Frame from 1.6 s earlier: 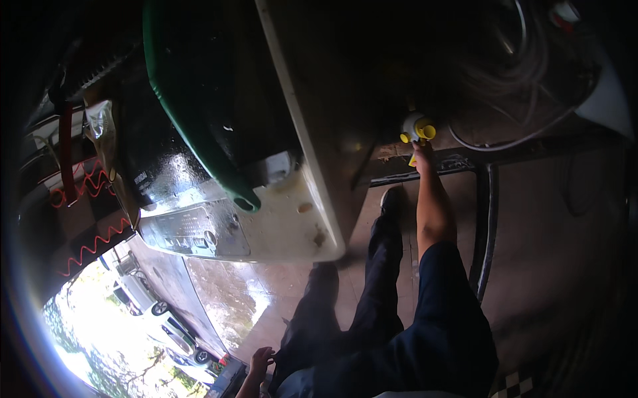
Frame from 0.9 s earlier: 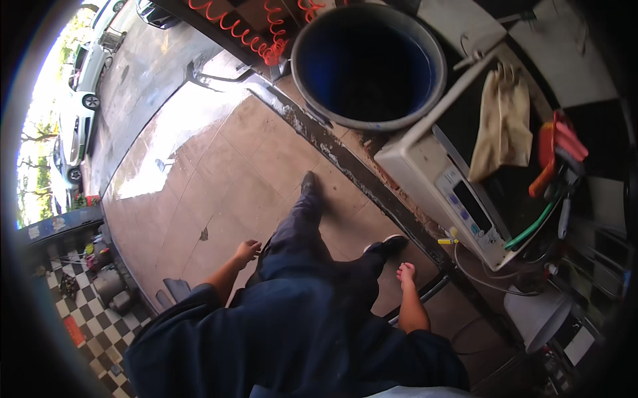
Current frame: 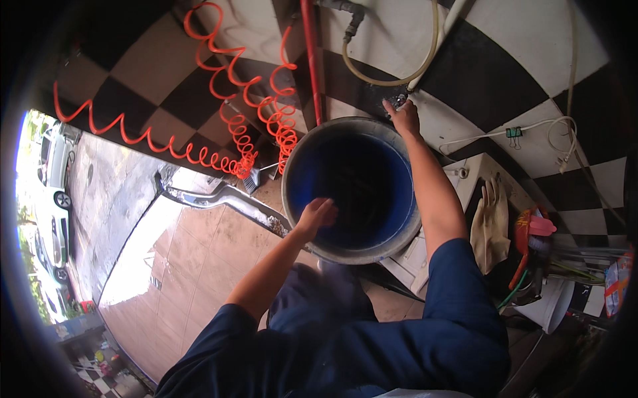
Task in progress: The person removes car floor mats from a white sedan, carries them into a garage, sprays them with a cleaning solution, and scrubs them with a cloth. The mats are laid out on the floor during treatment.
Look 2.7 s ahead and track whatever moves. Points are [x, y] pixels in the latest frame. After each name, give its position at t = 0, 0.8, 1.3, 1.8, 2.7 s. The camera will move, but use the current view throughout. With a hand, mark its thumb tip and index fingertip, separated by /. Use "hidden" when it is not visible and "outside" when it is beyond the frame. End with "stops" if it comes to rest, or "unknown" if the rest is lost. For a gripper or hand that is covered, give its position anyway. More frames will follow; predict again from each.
left hand: [330, 199]/[332, 201] [391, 117]/[399, 122] [396, 150]/[402, 163] [391, 137]/[385, 131] [385, 140]/[385, 139]
right hand: [388, 103]/[405, 104] [388, 121]/[386, 122] [368, 124]/[369, 121] [346, 125]/[348, 118] [382, 127]/[386, 130]

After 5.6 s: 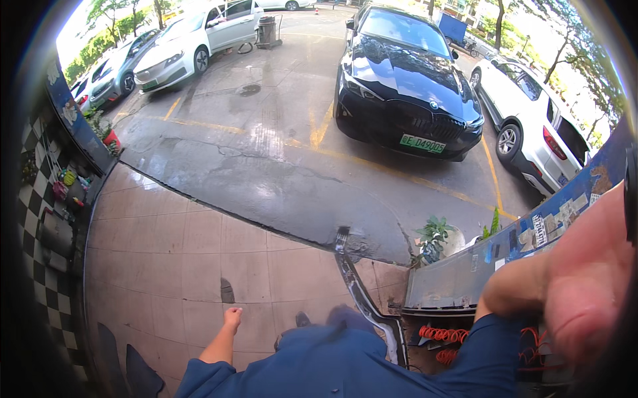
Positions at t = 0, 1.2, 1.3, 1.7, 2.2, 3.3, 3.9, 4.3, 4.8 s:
left hand: [242, 310]/[242, 312] [279, 191]/[279, 195] [275, 196]/[273, 197] [282, 190]/[281, 193] [351, 165]/[347, 174] [470, 150]/[468, 151] [466, 156]/[464, 157] [493, 163]/[492, 164] [522, 177]/[520, 177]

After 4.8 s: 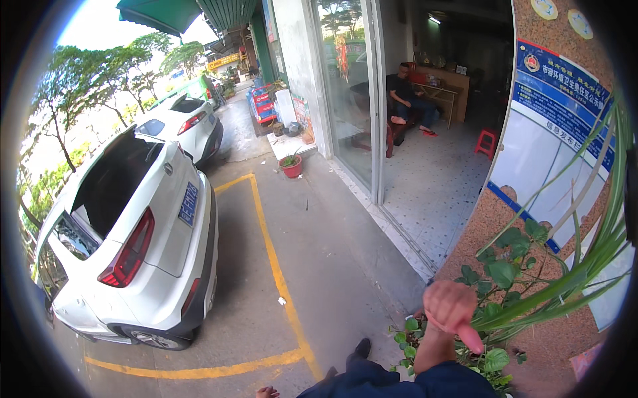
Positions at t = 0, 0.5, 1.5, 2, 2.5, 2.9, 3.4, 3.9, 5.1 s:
left hand: [271, 386]/[272, 387] [287, 328]/[287, 331] [318, 231]/[319, 233] [353, 222]/[354, 226] [399, 207]/[399, 208] [379, 214]/[377, 216] [369, 210]/[369, 212] [389, 290]/[390, 291] outside
right hand: [477, 346]/[449, 325] [438, 203]/[429, 195] [440, 147]/[437, 141] [469, 115]/[466, 127] [441, 106]/[446, 106] [455, 144]/[457, 152] [329, 291]/[326, 297] [354, 331]/[352, 334] unknown

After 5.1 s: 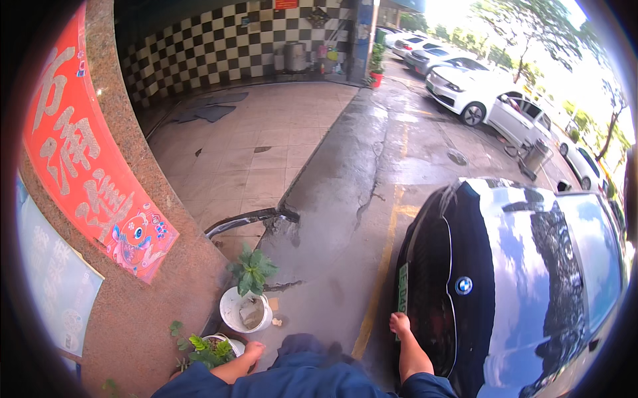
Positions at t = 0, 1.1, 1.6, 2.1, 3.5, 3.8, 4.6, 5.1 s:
pink cloth: hidden [304, 46] [304, 46] [304, 46] [304, 46] [304, 46] [301, 47] [286, 46]
left hand: [263, 348]/[263, 349] [286, 154]/[284, 156] [293, 135]/[292, 138] [300, 90]/[299, 91] [296, 72]/[296, 73] [297, 71]/[296, 72] [288, 62]/[288, 62] [285, 51]/[286, 53]
right hand: [388, 318]/[389, 320] [374, 173]/[373, 174] [325, 98]/[325, 100] [380, 117]/[379, 118] [328, 73]/[328, 73] [302, 56]/[302, 58] [302, 48]/[305, 48] [287, 48]/[288, 49]

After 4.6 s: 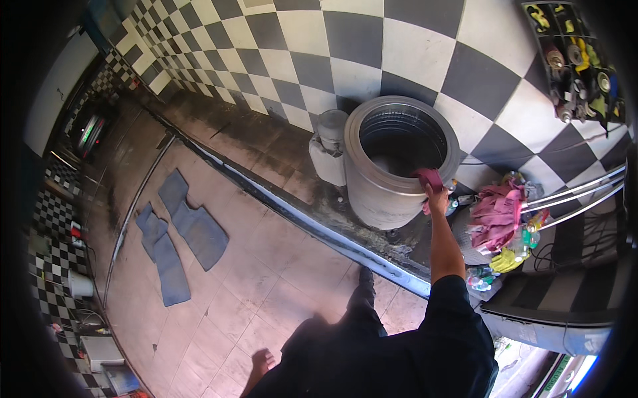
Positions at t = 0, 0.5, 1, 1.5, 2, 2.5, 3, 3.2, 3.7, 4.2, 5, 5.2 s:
pink cloth: [430, 182] [285, 259] [195, 383] [158, 370] [125, 392] [140, 387] [111, 384] [117, 385] [105, 386] hidden [105, 383] [106, 384]
left hand: [265, 347]/[265, 346] [256, 323]/[265, 318] [196, 374]/[197, 361] [173, 375]/[171, 363] [129, 394]/[126, 388] outside/[143, 392] [117, 392]/[117, 391] [123, 392]/[121, 390] [108, 388]/[107, 386] unknown
right hand: [432, 186]/[449, 187] [292, 275]/[295, 278] [201, 363]/[197, 358] [154, 370]/[150, 367] [139, 331]/[138, 329] [148, 307]/[149, 306] [111, 354]/[111, 353] [114, 356]/[114, 355] [110, 330]/[111, 330] [101, 366]/[102, 366] [102, 382]/[101, 382] [102, 381]/[101, 382]

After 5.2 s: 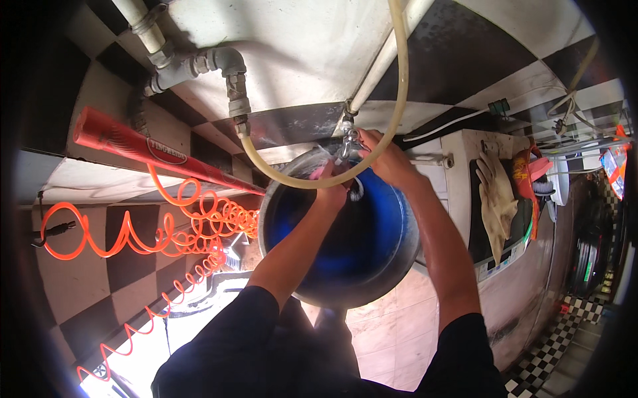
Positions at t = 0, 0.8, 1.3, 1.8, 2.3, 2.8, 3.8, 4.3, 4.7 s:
pink cloth: [329, 174] [325, 169] [365, 189] [335, 182] [321, 189] [324, 180] [339, 186] [339, 171] [351, 208]
left hand: [334, 159]/[340, 168] [336, 173]/[341, 169] [331, 172]/[337, 170] [338, 169]/[335, 162] [319, 167]/[325, 170] [323, 164]/[328, 166] [341, 170]/[339, 168] [348, 174]/[340, 163] [362, 214]/[357, 206]
right hand: [361, 158]/[362, 133] [331, 163]/[334, 158] [383, 206]/[397, 189] [344, 176]/[342, 168] [325, 174]/[330, 177] [326, 163]/[331, 170] [348, 172]/[352, 172] [364, 170]/[366, 160] [376, 199]/[367, 200]

